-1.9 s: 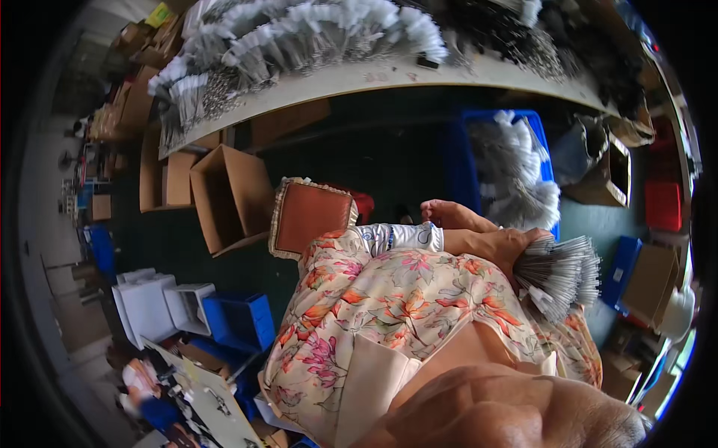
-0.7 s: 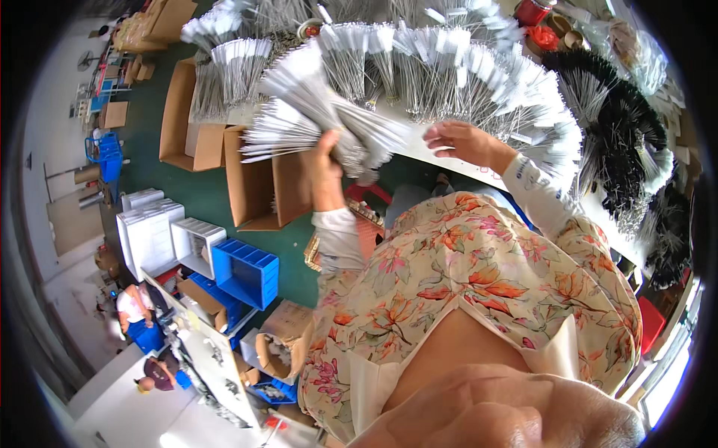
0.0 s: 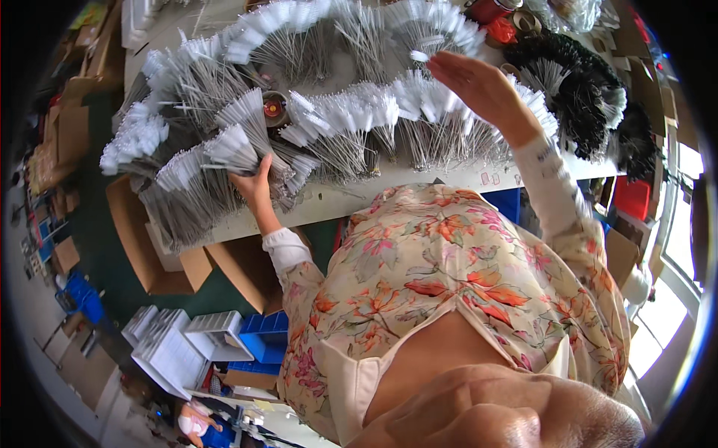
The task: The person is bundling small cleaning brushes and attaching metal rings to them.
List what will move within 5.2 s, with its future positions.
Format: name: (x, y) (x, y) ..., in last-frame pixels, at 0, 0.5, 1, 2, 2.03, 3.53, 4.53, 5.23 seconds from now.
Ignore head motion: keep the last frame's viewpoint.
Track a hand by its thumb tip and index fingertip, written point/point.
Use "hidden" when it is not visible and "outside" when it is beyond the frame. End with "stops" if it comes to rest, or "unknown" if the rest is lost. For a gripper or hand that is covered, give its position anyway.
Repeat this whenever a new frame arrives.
fanned bundle of white brushes: (236, 153) (237, 137) stops
slim banded bundle of white brushes: (292, 168) (298, 141) stops
bunch of white wire brushes: (365, 39) (365, 39) (370, 31) (378, 21) (380, 19) (362, 24) (362, 21) (372, 19)
wide pile of loose white brushes: (280, 36) (280, 36) (280, 36) (293, 31) (295, 30) (274, 33) (287, 43) (307, 49)
left hand: (265, 155)/(235, 156) (257, 164)/(258, 150) (361, 76)/(363, 70) (365, 44)/(362, 44) (366, 38)/(364, 40) (334, 9)/(321, 16) (338, 61)/(336, 51) (307, 36)/(305, 23)
right hand: (463, 64)/(439, 58) (411, 62)/(397, 56) (365, 64)/(382, 60) (373, 62)/(384, 54) (375, 62)/(385, 55) (351, 69)/(371, 65) (359, 76)/(376, 69) (360, 64)/(380, 54)

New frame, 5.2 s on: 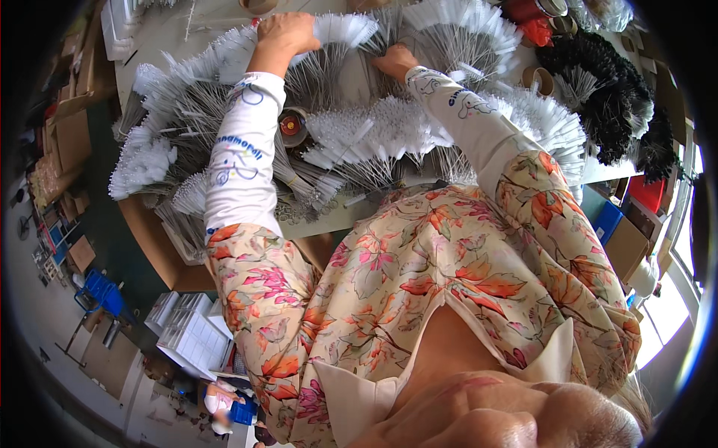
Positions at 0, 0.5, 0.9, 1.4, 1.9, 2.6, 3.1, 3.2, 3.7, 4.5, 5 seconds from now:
large bundle of white brushes: (252, 141) (252, 141) (252, 141) (261, 145) (222, 250) (294, 205) (313, 211) (318, 208) (293, 219) (262, 204) (287, 187)
bunch of white wire brushes: (387, 31) (375, 81) (375, 81) (375, 81) (375, 81) hidden hidden hidden hidden hidden hidden
wide pile of loose white brushes: (312, 54) (227, 57) stops
left hand: (310, 39)/(306, 21) (250, 79)/(239, 61) (298, 173)/(293, 170) (281, 144)/(270, 151) (224, 220)/(235, 165) (261, 134)/(304, 88) (290, 136)/(337, 100) (289, 132)/(336, 96) (248, 153)/(285, 109) (203, 159)/(226, 102) (222, 141)/(253, 70)
right hand: (372, 61)/(392, 48) (428, 42)/(412, 31) (380, 20)/(351, 22) (311, 147)/(305, 134) (306, 143)/(298, 139) (356, 185)/(327, 177) (377, 189)/(367, 184) (378, 185)/(366, 184) (382, 153)/(376, 177) (431, 102)/(394, 121) (345, 181)/(329, 176)

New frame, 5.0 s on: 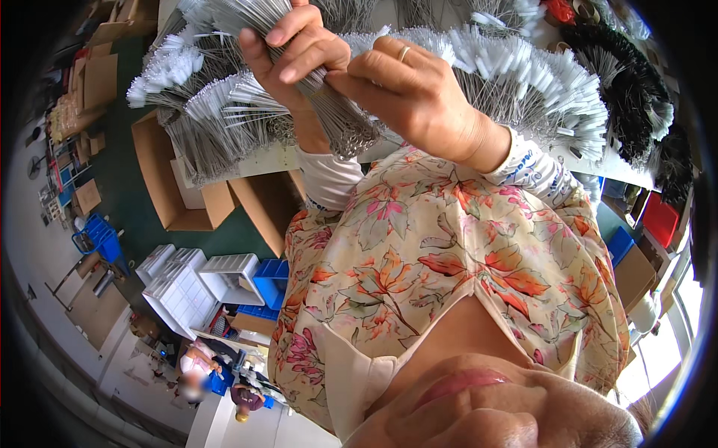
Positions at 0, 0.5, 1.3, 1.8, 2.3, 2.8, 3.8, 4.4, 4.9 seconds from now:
large bundle of white brushes: (297, 62) (311, 58) (277, 44) outside outside hidden hidden hidden hidden
fanned bundle of white brushes: (258, 103) (258, 103) (258, 103) (258, 103) (258, 103) (258, 103) (240, 97) (183, 152) (288, 113)
left hand: (241, 35)/outside (257, 41)/outside (227, 13)/(240, 15) outside outside (197, 136)/(191, 133) (271, 98)/(251, 107) (192, 167)/(209, 61) (254, 83)/(297, 57)
right hand: (366, 100)/(349, 85) (386, 77)/(384, 97) (370, 108)/(378, 95) (487, 110)/(489, 120) (505, 125)/(507, 130) (443, 117)/(423, 101) (383, 132)/(370, 125) (312, 121)/(302, 117) (363, 136)/(358, 130)

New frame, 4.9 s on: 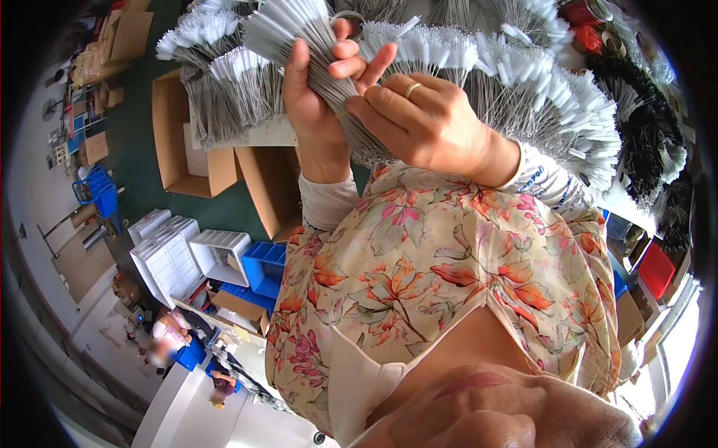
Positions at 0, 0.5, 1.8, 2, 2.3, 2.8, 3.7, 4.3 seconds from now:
fanned bundle of white brushes: (320, 69) (342, 71) (297, 25) (284, 30) (304, 35) (463, 4) (477, 15) outside
left hand: (289, 45)/(336, 29) (302, 45)/(367, 25) (248, 11)/(255, 23) (224, 30)/(240, 22) (235, 10)/outside outside outside outside
right hand: (386, 115)/(383, 108) (389, 116)/(392, 108) (392, 140)/(387, 133) (462, 59)/(456, 61) (480, 60)/(463, 62) (492, 91)/(482, 90) (493, 74)/(467, 56) (513, 127)/(503, 128)

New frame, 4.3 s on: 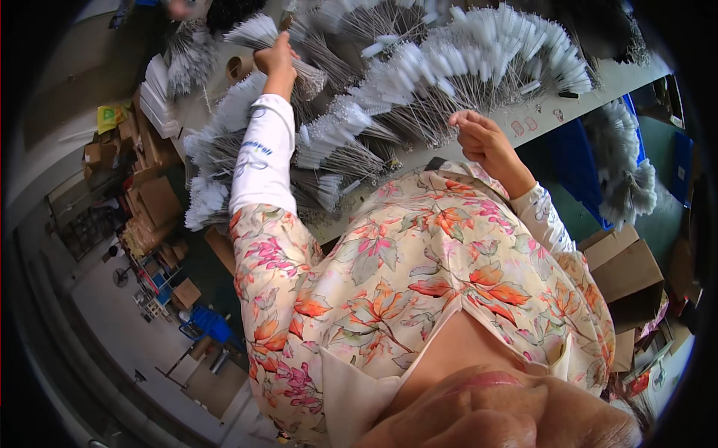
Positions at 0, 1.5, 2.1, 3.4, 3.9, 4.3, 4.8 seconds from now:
small bundle of white brushes: hidden (305, 189) (298, 198) (307, 187) (316, 74) (326, 57) hidden
left hand: (285, 31)/(284, 40) (326, 198)/(316, 205) (265, 204)/(284, 158) (265, 174)/(280, 167) (286, 28)/(299, 47) (313, 44)/(300, 53) (300, 184)/(297, 179)
right hand: (460, 119)/(454, 126) (420, 156)/(410, 161) (358, 202)/(340, 204) (373, 208)/(373, 203) (467, 109)/(477, 130) (509, 124)/(500, 122) (456, 119)/(450, 125)

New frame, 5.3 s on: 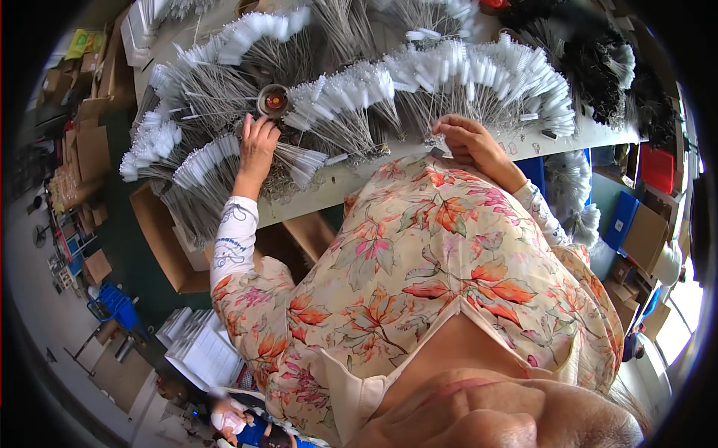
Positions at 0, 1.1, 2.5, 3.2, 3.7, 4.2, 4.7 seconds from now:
thick bundle of white brushes: (213, 170) (192, 100) hidden hidden hidden hidden hidden
left hand: (274, 135)/(275, 130) (244, 121)/(238, 77) (432, 30)/(424, 25) (435, 23)/(438, 30) (279, 23)/(274, 27) (403, 46)/(394, 39) (458, 135)/(451, 126)
right hand: (444, 128)/(436, 135) (318, 126)/(312, 121) (510, 152)/(501, 149) (529, 168)/(522, 165) (524, 184)/(517, 181) (550, 212)/(548, 216) (559, 196)/(552, 201)

